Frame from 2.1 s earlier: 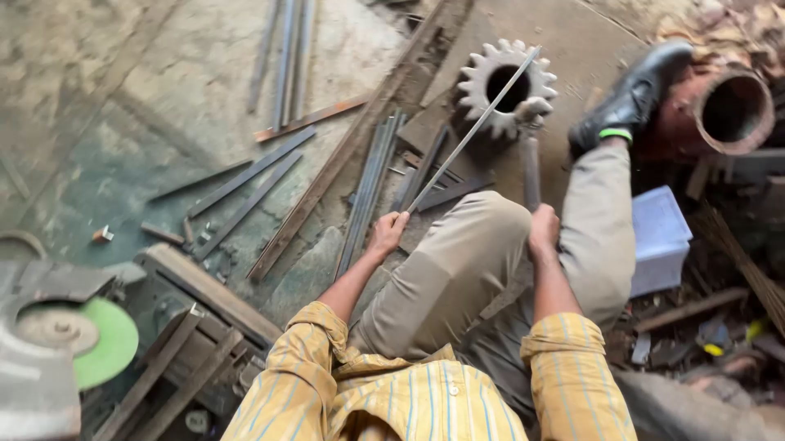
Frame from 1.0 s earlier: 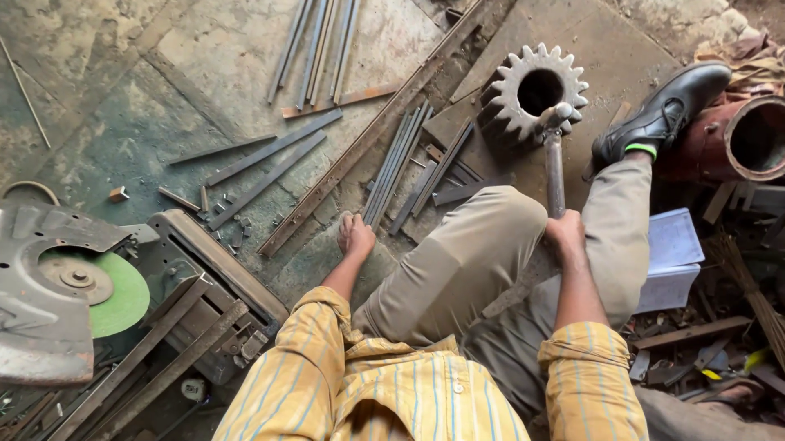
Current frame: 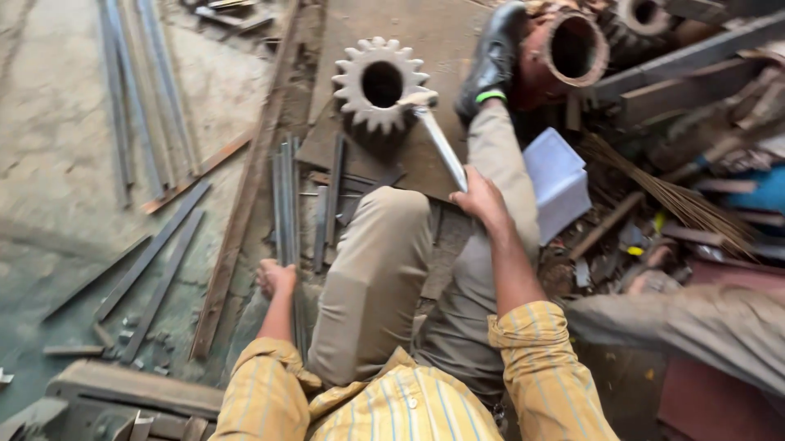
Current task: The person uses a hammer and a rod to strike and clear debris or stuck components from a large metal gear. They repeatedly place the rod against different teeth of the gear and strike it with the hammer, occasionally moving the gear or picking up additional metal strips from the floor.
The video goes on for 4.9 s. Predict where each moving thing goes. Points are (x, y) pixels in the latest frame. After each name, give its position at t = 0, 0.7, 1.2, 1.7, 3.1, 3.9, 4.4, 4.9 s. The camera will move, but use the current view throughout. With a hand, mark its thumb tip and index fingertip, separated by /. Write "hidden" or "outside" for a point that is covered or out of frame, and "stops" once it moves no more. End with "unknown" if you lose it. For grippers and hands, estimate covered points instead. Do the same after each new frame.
metal-handled hammer: (439, 143) (469, 147) (469, 147) (469, 147) (453, 181) (445, 185) (484, 104) (442, 123)
thin square steel rod: (280, 239) (289, 246) (286, 250) (284, 260) (419, 72) (414, 66) (389, 111) (394, 109)
left hand: (293, 266)/(271, 259) (298, 262)/(286, 257) (285, 279)/(281, 278) (273, 288)/(278, 298) (416, 94)/(441, 91) (410, 72)/(447, 92) (377, 166)/(389, 178) (374, 175)/(380, 191)
right hand: (453, 197)/(464, 174) outside (516, 21)/(469, 24) outside (457, 200)/(462, 174) (453, 175)/(437, 188) (474, 160)/(472, 148) (441, 168)/(453, 170)

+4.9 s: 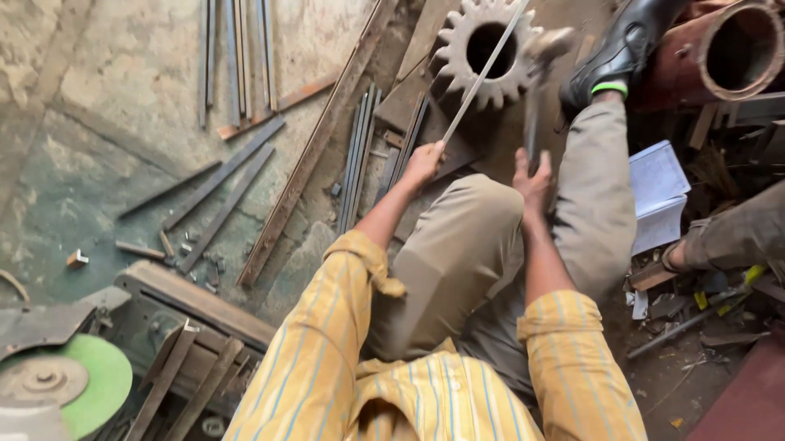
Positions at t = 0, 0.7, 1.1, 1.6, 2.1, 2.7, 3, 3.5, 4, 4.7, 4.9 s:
metal-handled hammer: (535, 104) (512, 157) (510, 164) (618, 109) (563, 66) (541, 112) (516, 119) (624, 84) (545, 60) (522, 87) (535, 110)
thin square steel rod: (482, 76) (557, 35) (578, 33) (494, 71) (472, 111) (499, 100) (499, 99) (498, 97) (475, 122) (441, 136) (395, 161)
left hand: (441, 144)/(443, 162) (556, 75)/(586, 83) (579, 52)/(605, 86) (444, 142)/(442, 156) (400, 200)/(398, 214) (396, 186)/(395, 192) (479, 40)/(470, 23) (403, 165)/(399, 186) (391, 194)/(384, 208) (374, 200)/(362, 198) (360, 204)/(351, 208)
right hand: (520, 155)/(531, 159) (500, 181)/(512, 188) (509, 175)/(497, 194) (588, 170)/(555, 166) (554, 119)/(538, 132) (541, 140)/(521, 163) (519, 148)/(510, 173) (601, 134)/(595, 132) (543, 96)/(531, 103) (520, 114)/(508, 139) (533, 137)/(527, 161)

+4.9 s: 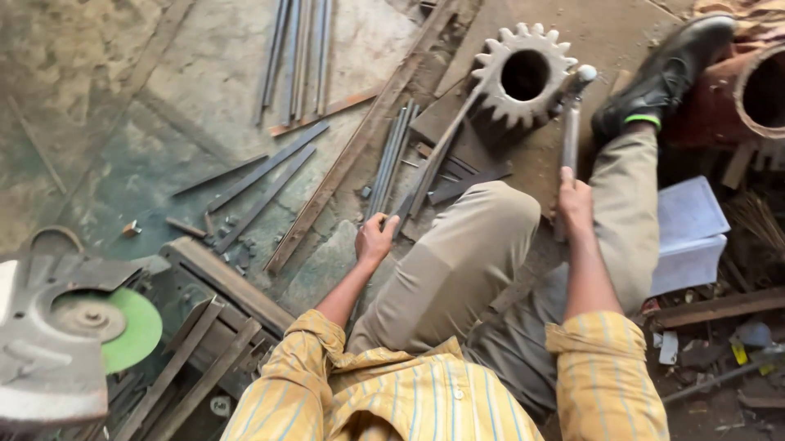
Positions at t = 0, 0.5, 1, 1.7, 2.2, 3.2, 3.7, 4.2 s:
metal-handled hammer: (570, 145) (566, 150) (564, 147) (564, 147) (700, 194) (561, 141) stops
thin square steel rod: (439, 153) (274, 62) (315, 9) stops
thin square steel rod: hidden hidden hidden hidden (465, 172) (364, 202) (473, 94) (541, 85)
left hand: (396, 215)/(387, 219) (295, 111)/(272, 92) (412, 234)/(399, 227) (416, 225)/(400, 222) (460, 185)/(453, 175) (365, 210)/(363, 215) (442, 150)/(440, 135) (501, 130)/(505, 133)
right hand: (566, 169)/(560, 192) (565, 172)/(560, 195) (560, 177)/(554, 199) (561, 181)/(562, 199) (678, 218)/(661, 245) (553, 173)/(551, 191) (545, 175)/(541, 195) (549, 175)/(542, 197)

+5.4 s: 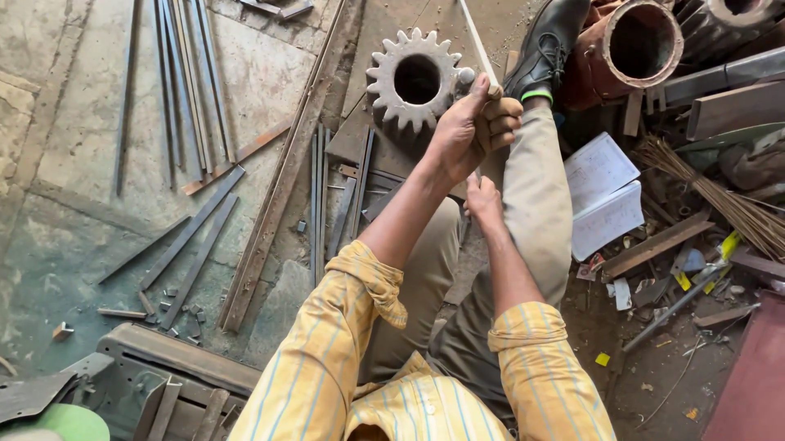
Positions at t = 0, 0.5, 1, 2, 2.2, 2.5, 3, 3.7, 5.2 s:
metal-handled hammer: (472, 165) (470, 141) (528, 103) (496, 135) (471, 137) (462, 149) (464, 98) (462, 113) (466, 122)
thin square steel rod: (477, 43) (435, 85) (454, 66) (457, 73) (443, 74) (464, 55) (479, 43) (480, 59) (396, 169)
left hand: (480, 79)/(498, 97) (421, 136)/(427, 152) (429, 131)/(422, 138) (415, 164)/(412, 177) (412, 140)/(419, 155) (444, 102)/(467, 97) (472, 103)/(497, 104) (473, 66)/(502, 93) (349, 241)/(354, 246)
right hand: (471, 173)/(472, 192) (482, 167)/(468, 196) (511, 174)/(493, 176) (494, 168)/(498, 189) (472, 171)/(478, 189) (463, 169)/(472, 182) (466, 182)/(470, 191) (467, 177)/(462, 199) (461, 158)/(468, 177)

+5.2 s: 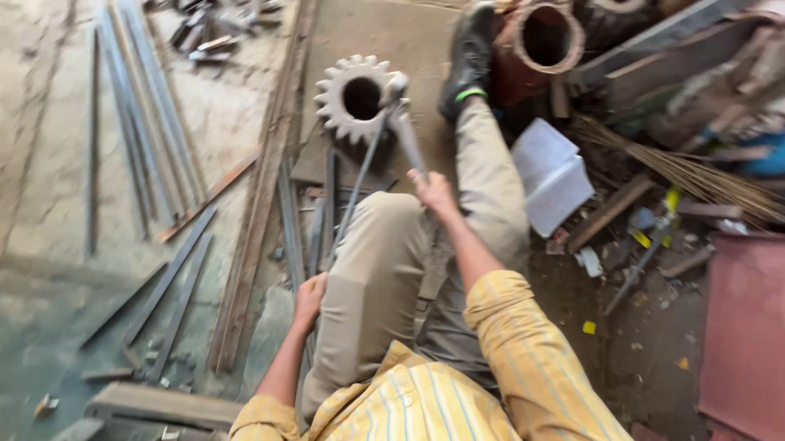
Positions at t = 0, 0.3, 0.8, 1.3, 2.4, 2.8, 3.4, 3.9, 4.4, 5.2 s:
metal-handled hammer: (408, 141) (409, 148) (399, 160) (405, 160) (403, 171) (417, 137) (407, 118) (408, 86) (402, 137) (399, 134)
thin square steel rod: (355, 196) (349, 129) (336, 99) (346, 105) (346, 83) (347, 132) (348, 182) (349, 178) (317, 197) hidden
left hand: (324, 274)/(330, 278) (317, 220)/(321, 240) (298, 138)/(329, 153) (355, 128)/(360, 130) (343, 106)/(370, 111) (334, 224)/(348, 232) (320, 273)/(325, 291) (315, 265)/(327, 285) (309, 287)/(320, 304) (286, 251)/(273, 247)
right hand: (412, 173)/(423, 189) (411, 180)/(413, 197) (403, 195)/(408, 203) (407, 194)/(410, 204) (407, 193)/(411, 212) (428, 178)/(421, 197) (413, 142)/(419, 163) (410, 123)/(415, 131) (412, 168)/(420, 190) (412, 165)/(425, 181)

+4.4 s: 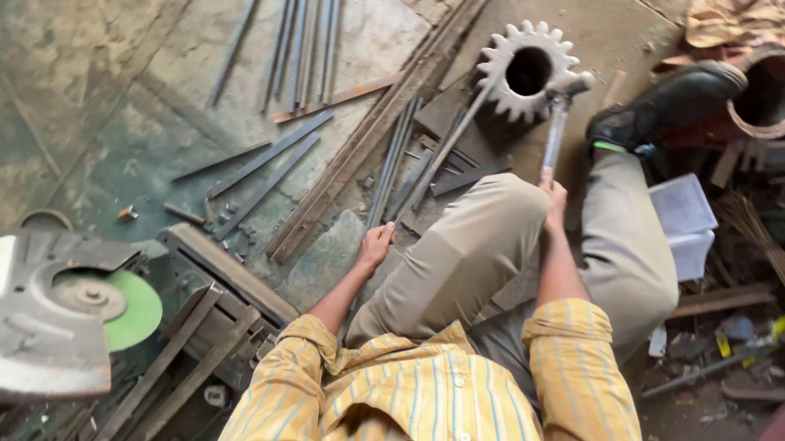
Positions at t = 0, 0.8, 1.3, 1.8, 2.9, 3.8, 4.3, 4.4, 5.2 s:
metal-handled hammer: (556, 135) (555, 130) (558, 134) (558, 136) (560, 139) (556, 141) (557, 149) (553, 154) (575, 129)
thin square steel rod: hidden hidden (393, 164) (377, 183) (398, 111) (511, 98) (597, 71) (597, 70) (518, 97)
thin square steel rod: hidden hidden hidden (388, 174) (404, 134) stops
left hand: (391, 224)/(390, 244) (384, 182)/(373, 172) (387, 214)/(371, 195) (372, 224)/(357, 216) (383, 145)/(376, 149) (516, 96)/(519, 109) (585, 73)/(615, 79) (585, 68)/(612, 77) (492, 147)/(495, 160)
right hand: (547, 169)/(539, 193) (550, 167)/(550, 188) (552, 168)/(552, 190) (551, 171)/(552, 192) (552, 172)/(551, 195) (546, 175)/(546, 195) (547, 174)/(545, 195) (546, 175)/(544, 195) (567, 170)/(543, 195)

